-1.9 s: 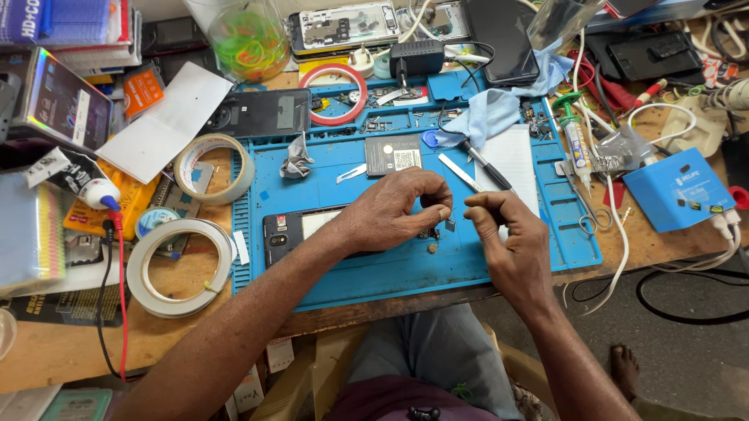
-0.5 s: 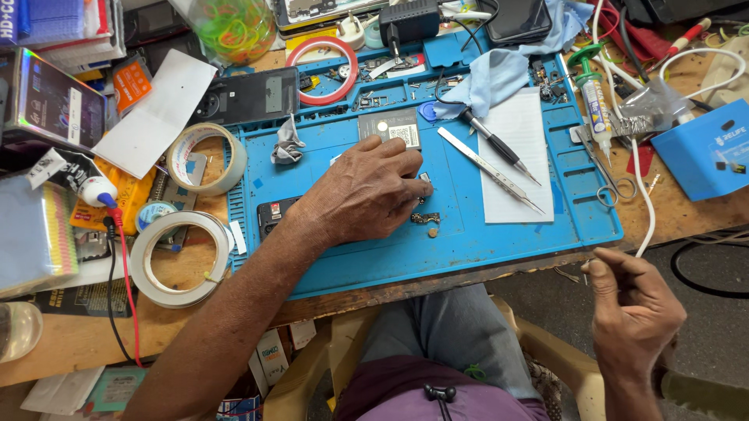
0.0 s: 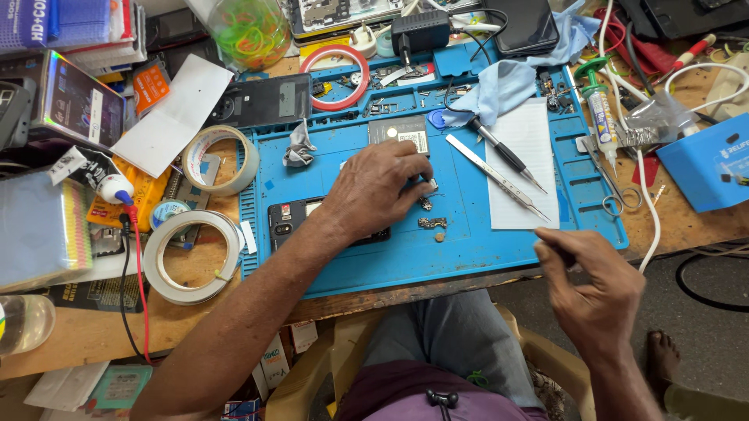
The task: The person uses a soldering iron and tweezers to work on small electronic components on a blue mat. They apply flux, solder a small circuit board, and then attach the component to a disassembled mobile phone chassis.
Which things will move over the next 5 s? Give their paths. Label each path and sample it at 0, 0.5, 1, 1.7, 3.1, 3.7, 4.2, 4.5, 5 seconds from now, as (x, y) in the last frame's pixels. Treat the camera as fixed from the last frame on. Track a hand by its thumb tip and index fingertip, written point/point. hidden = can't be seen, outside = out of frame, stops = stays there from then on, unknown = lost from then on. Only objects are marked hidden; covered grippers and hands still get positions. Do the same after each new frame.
yellow soldering iron: hidden hidden hidden hidden (743, 323) (636, 150) (684, 92) outside outside
small circuit board with thin wires: (425, 203) (417, 203) (406, 188) (403, 185) (404, 189) (404, 189) (404, 189) (404, 189) hidden
left hand: (429, 189)/(425, 180) (427, 186)/(436, 178) (412, 201)/(411, 193) (410, 202)/(410, 184) (374, 130)/(369, 112) (380, 144)/(375, 124) (387, 146)/(382, 125) (390, 148)/(385, 128) (455, 215)/(469, 192)
right hand: (540, 246)/(543, 232) (483, 215)/(476, 196) (445, 196)/(440, 183) (462, 192)/(457, 174) outside (623, 164)/(629, 110) (681, 118)/(661, 61) outside/(734, 49) (715, 139)/(737, 62)

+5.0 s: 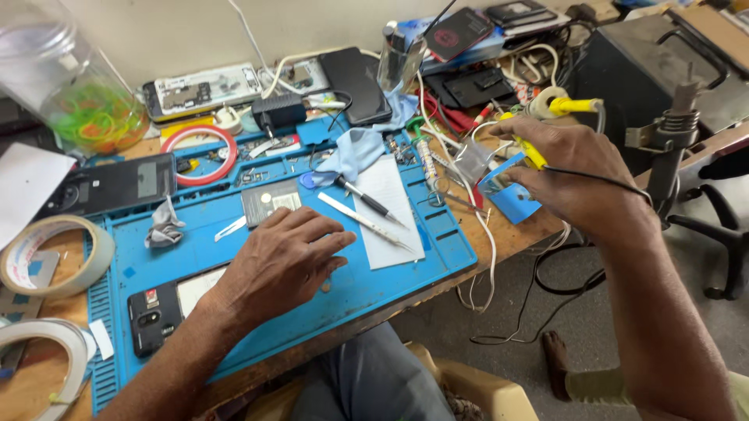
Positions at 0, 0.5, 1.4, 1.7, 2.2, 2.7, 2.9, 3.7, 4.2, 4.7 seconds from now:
yellow soldering iron: (527, 150) (477, 186) (431, 230) (448, 236) (448, 233) (440, 237) (427, 240) (395, 222) (378, 213) (383, 198)
flat strip wound with solder wire: hidden (431, 194) (377, 228) (384, 231) (376, 235) (371, 232) (367, 232) (354, 220) (346, 213) (347, 217)
left hand: (342, 263)/(350, 239) (370, 226)/(380, 217) (330, 233)/(339, 215) (333, 235)/(342, 215) (331, 221)/(340, 215) stops
right hand: (503, 172)/(497, 122) (448, 199)/(451, 164) (412, 248)/(412, 216) (422, 249)/(431, 220) (411, 254)/(430, 215) (402, 256)/(419, 215) (398, 254)/(405, 223) (378, 243)/(372, 226) (369, 231)/(358, 208) (367, 228)/(358, 186)

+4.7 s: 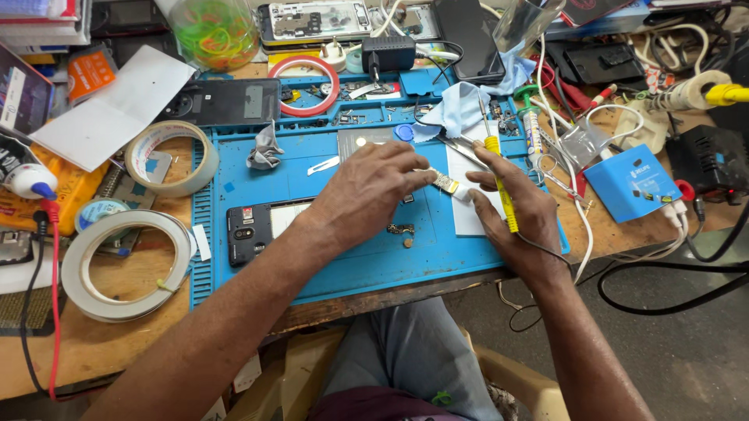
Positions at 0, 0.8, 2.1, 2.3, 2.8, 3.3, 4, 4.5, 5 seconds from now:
yellow soldering iron: (497, 170) (533, 222) (522, 233) (517, 232) (513, 231) stops
flat strip wound with solder wire: (446, 184) (438, 171) (427, 163) (427, 163) (427, 163) (433, 169) stops
left hand: (404, 189)/(431, 174) (392, 198)/(435, 180) (388, 197)/(392, 190) (389, 197)/(391, 191) (388, 197)/(393, 188) (394, 186)/(427, 173) (399, 186)/(435, 193) stops
right hand: (468, 199)/(474, 151) (524, 216)/(523, 192) (498, 224)/(503, 208) (494, 225)/(499, 209) (491, 224)/(495, 208) (494, 224)/(497, 208) (489, 223)/(493, 206) stops

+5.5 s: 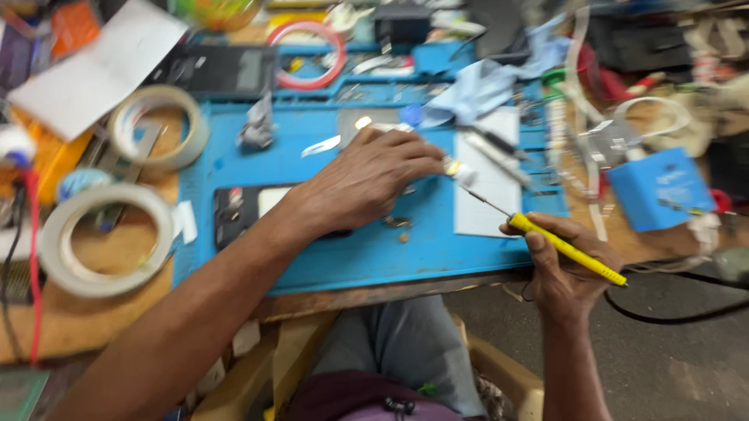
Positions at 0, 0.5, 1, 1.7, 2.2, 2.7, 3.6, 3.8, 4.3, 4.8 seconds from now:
yellow soldering iron: (552, 241) (609, 270) (585, 268) (644, 260) stops
flux syringe with green plunger: (553, 119) (553, 119) (550, 52) (373, 146) (387, 148) stops
flat strip wound with solder wire: (452, 168) (442, 154) stops
left hand: (398, 180)/(439, 173) (514, 127)/(504, 108) (561, 67)/(547, 14) (370, 148)/(316, 95) (386, 165)/(346, 119) (389, 164)/(354, 112) (390, 163)/(357, 119) (391, 163)/(358, 119) (391, 162)/(360, 119) (387, 161)/(352, 119)
right hand: (530, 231)/(532, 217) (600, 271)/(609, 242) (578, 261)/(581, 234) (631, 263)/(636, 239) (625, 269)/(629, 249) (625, 272)/(626, 251) (624, 275)/(629, 251) (629, 272)/(628, 250) (633, 273)/(631, 246) (631, 273)/(633, 247)

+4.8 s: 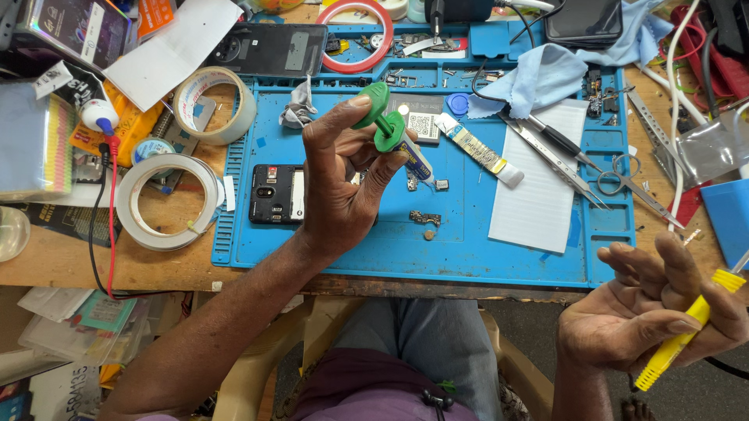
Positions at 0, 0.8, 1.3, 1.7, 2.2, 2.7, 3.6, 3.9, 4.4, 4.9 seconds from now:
yellow soldering iron: (702, 306) (662, 328) (543, 285) (505, 278) (498, 271) (494, 268) (496, 266) (500, 268) (489, 217) (461, 194)
flux syringe with green plunger: (404, 143) (308, 100) (261, 121) stops
left hand: (402, 158)/(364, 113) (296, 106)/(304, 76) (407, 184)/(412, 175) (415, 199)/(420, 189) (413, 200)/(434, 184) (416, 203)/(435, 183) (416, 200)/(436, 181) (415, 202)/(435, 182) (408, 195)/(415, 181) (408, 188)/(415, 176)
right hand: (685, 318)/(698, 287) (628, 304)/(670, 260) (517, 261)/(529, 240) (478, 253)/(491, 233) (469, 250)/(479, 226) (467, 249)/(477, 226) (468, 247)/(478, 225) (473, 248)/(485, 228) (460, 211)/(458, 179) (439, 196)/(436, 168)

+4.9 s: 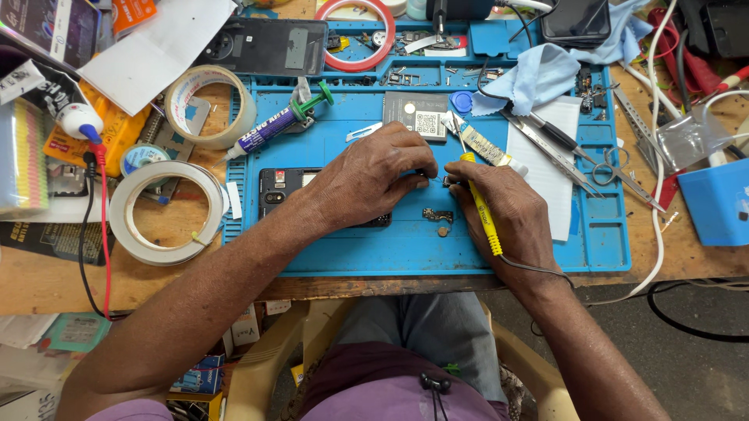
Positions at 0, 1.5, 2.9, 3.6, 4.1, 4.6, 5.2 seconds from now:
yellow soldering iron: (477, 193) (651, 174) (563, 254) (563, 254) (545, 225) (474, 183) (482, 178)
metal tweezers: (550, 154) (550, 154) (379, 144) (409, 146) stops
left hand: (424, 188)/(431, 176) (422, 175)/(432, 153) (411, 177)/(427, 165) (431, 178)/(441, 167) stops
right hand: (454, 195)/(453, 168) (605, 173)/(631, 129) (511, 249)/(547, 227) (514, 248)/(546, 227) (493, 230)/(520, 193) (456, 199)/(449, 151) (453, 198)/(457, 149)

